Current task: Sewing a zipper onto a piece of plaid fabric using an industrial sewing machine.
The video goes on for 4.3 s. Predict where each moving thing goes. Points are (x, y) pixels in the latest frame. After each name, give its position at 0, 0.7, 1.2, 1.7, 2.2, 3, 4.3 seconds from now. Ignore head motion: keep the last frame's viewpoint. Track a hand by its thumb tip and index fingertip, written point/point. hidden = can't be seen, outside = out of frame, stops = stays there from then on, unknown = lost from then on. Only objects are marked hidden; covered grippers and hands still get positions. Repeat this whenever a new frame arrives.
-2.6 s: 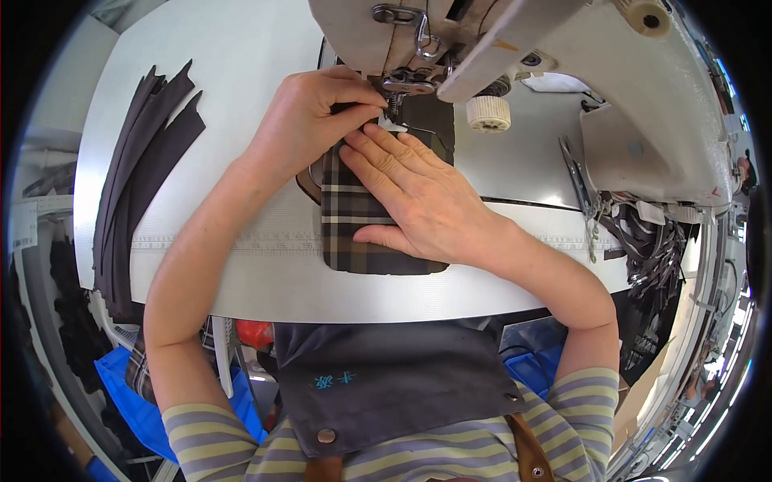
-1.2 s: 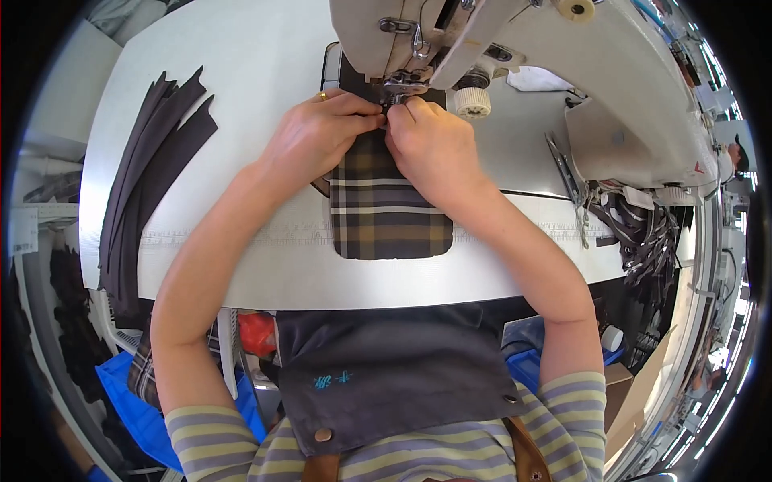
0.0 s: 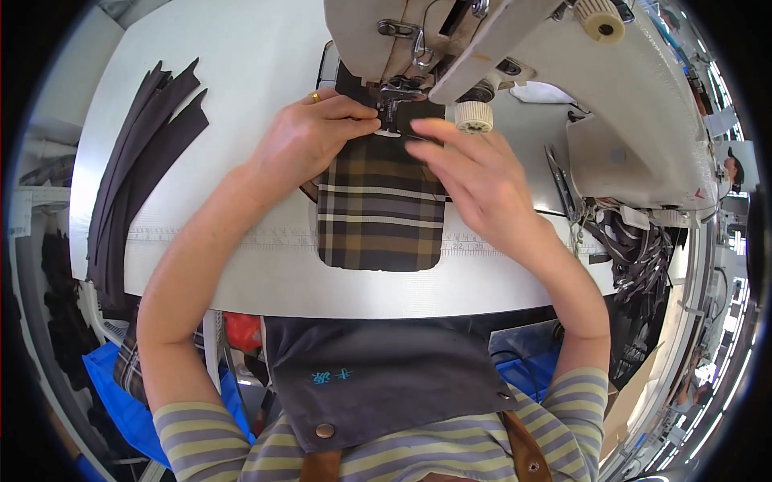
plaid panel with sewn zipper and dark lining: (381, 151) (379, 147) (379, 144) (378, 140) (381, 131) (295, 198) (315, 181)
metal thread snips: (560, 183) (560, 183) (560, 183) (560, 183) (560, 183) (464, 204) (486, 171)
left hand: (347, 131)/(371, 124) (350, 120)/(370, 116) (345, 116)/(369, 111) (341, 114)/(367, 111) (337, 112)/(351, 95) (306, 292)/(305, 292) (294, 104)/(285, 120)
right hand: (438, 161)/(415, 139) (422, 150)/(387, 122) (422, 146)/(387, 120) (416, 146)/(386, 120) (456, 153)/(449, 120) (456, 208)/(466, 181) (384, 268)/(359, 225)

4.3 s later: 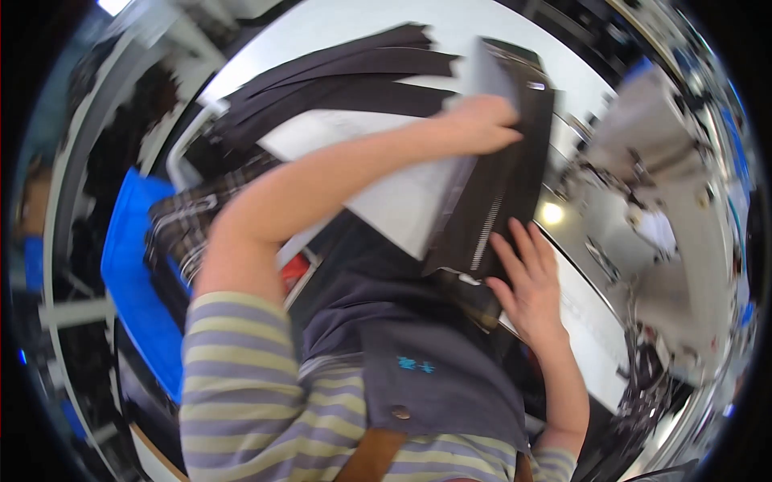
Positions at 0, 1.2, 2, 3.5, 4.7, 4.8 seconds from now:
metal thread snips: (601, 257) (625, 262) (627, 271) stops
plaid panel with long slit: hidden hidden (310, 156) (487, 200) (529, 237) (523, 231)
left hand: (525, 135)/(504, 139) (287, 160)/(285, 162) (263, 128)/(274, 92) (549, 184)/(546, 168) (534, 189)/(551, 168) (532, 195)/(549, 176)
right hand: (491, 287)/(500, 244) (628, 276)/(634, 264) (504, 285)/(548, 213) (517, 257)/(513, 232) (589, 219)/(597, 213) (586, 221)/(594, 217)

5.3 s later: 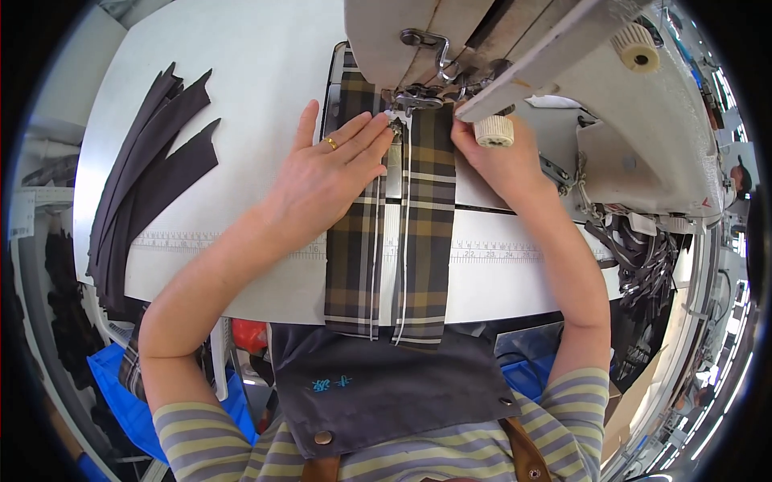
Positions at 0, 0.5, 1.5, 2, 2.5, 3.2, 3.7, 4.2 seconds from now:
plaid panel with long slit: (392, 199) (378, 211) (389, 195) (389, 195) (389, 195) (389, 195) (398, 199) (377, 209)
dark zipper with metal teeth: hidden hidden (570, 278) (436, 242) (453, 364) (386, 308) (418, 319) (401, 228)
left hand: (375, 170)/(386, 134) (351, 169)/(365, 129) (449, 310)/(465, 256) (380, 370)/(392, 357) (413, 385)/(430, 345) (391, 373)/(417, 353) (374, 158)/(384, 136) (366, 161)/(375, 146)
right hand: (455, 124)/(460, 120) (481, 147)/(485, 138) (531, 316)/(540, 306) (458, 203)/(443, 182) (479, 356)/(493, 341) (401, 262)/(384, 245) (440, 291)/(414, 281) (417, 176)/(411, 162)

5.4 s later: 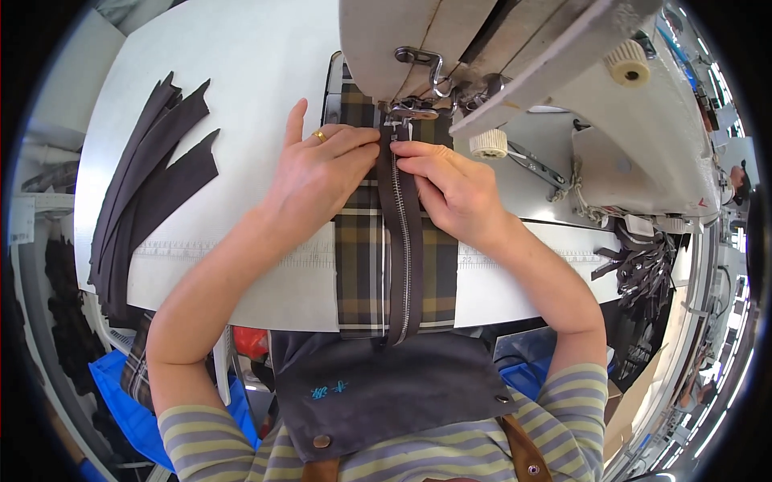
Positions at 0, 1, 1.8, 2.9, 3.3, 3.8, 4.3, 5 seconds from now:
dark zipper with metal teeth: (402, 223) (403, 226) (417, 226) (417, 229) (416, 227) (415, 224) (416, 226) (406, 238)
dark notched fabric strip: hidden hidden hidden hidden hidden (126, 179) (106, 207) (282, 300)
stack of dark fabric strips: (145, 177) (145, 177) (145, 177) (151, 163) (143, 165) (136, 167) (138, 178) (138, 178)
left hand: (364, 159)/(369, 152) (366, 166)/(379, 148) (218, 188)/(219, 173) (168, 99)/(161, 102) (130, 89)/(126, 97) (133, 100)/(126, 100) (109, 100)/(113, 100) (254, 339)/(290, 306)
right hand: (413, 175)/(405, 164) (419, 174)/(404, 155) (413, 175)/(413, 152) (415, 166)/(414, 151) unknown

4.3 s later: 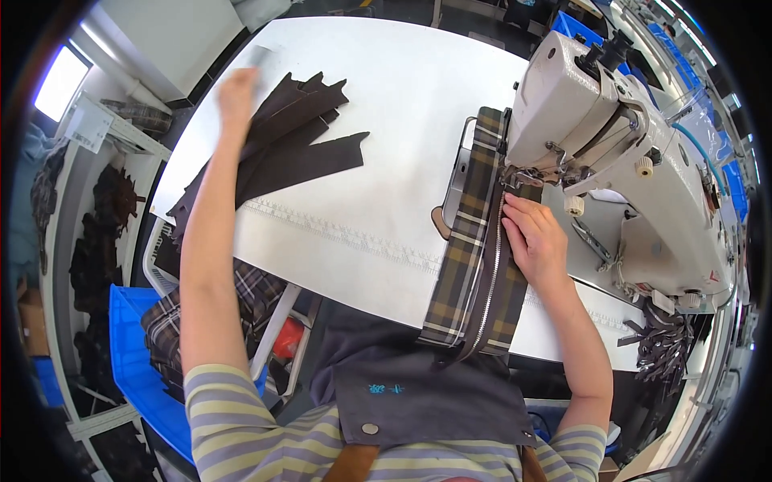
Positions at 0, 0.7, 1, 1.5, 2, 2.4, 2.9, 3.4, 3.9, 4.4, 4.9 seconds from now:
plaid panel with long slit: (480, 241) (480, 241) (480, 241) (480, 241) (480, 241) (480, 241) (480, 241) (480, 241) (513, 273) stops
dark notched fabric strip: (217, 157) (372, 296) (377, 300) (447, 267) (445, 262) (446, 262) (447, 260) (445, 259) stops
left hand: (259, 68)/(258, 70) (330, 322)/(379, 302) (353, 294)/(388, 284) (460, 211)/(490, 199) (462, 207)/(490, 195) (462, 211)/(490, 201) (463, 210)/(491, 198) (463, 210)/(491, 199) (457, 212)/(491, 201) stops
right hand: (506, 220)/(509, 209) (498, 220)/(503, 208) (499, 224)/(505, 212) (498, 229)/(503, 211) (498, 229)/(503, 213) (493, 232)/(502, 217) (493, 232)/(502, 215) (496, 230)/(502, 213) (494, 227)/(500, 194) (496, 227)/(501, 195) (497, 230)/(507, 206)

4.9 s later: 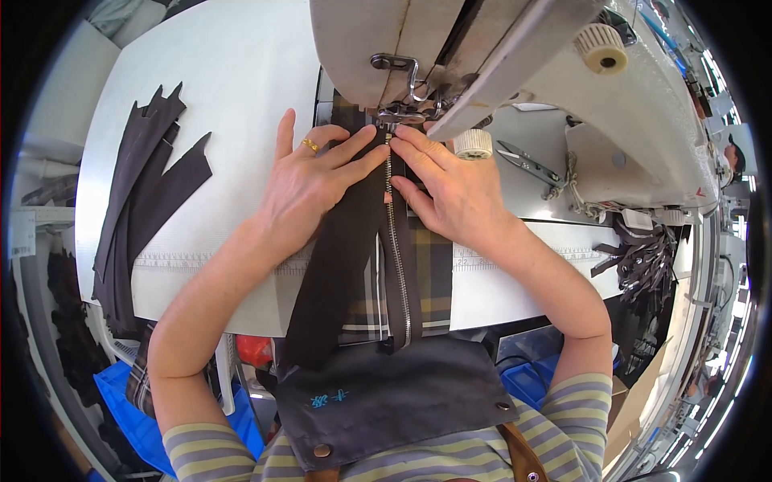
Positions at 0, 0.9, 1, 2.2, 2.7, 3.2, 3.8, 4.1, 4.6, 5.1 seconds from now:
plaid panel with long slit: (425, 239) (417, 211) (416, 212) (419, 220) stops
left hand: (340, 177)/(379, 145) (360, 182)/(378, 140) (359, 185)/(376, 142) (342, 173)/(380, 141) (338, 170)/(382, 138) (344, 173)/(383, 140) (356, 176)/(384, 139) (351, 173)/(383, 139) (343, 167)/(380, 145) (350, 168)/(380, 135)
right hand: (398, 185)/(401, 152) (719, 194)/(712, 186) (719, 191)/(713, 184) (413, 159)/(412, 126) (428, 153)/(406, 132) (436, 136)/(436, 132) (445, 130)/(446, 126) (447, 135)/(455, 132) (443, 151)/(438, 139) (425, 166)/(402, 143)

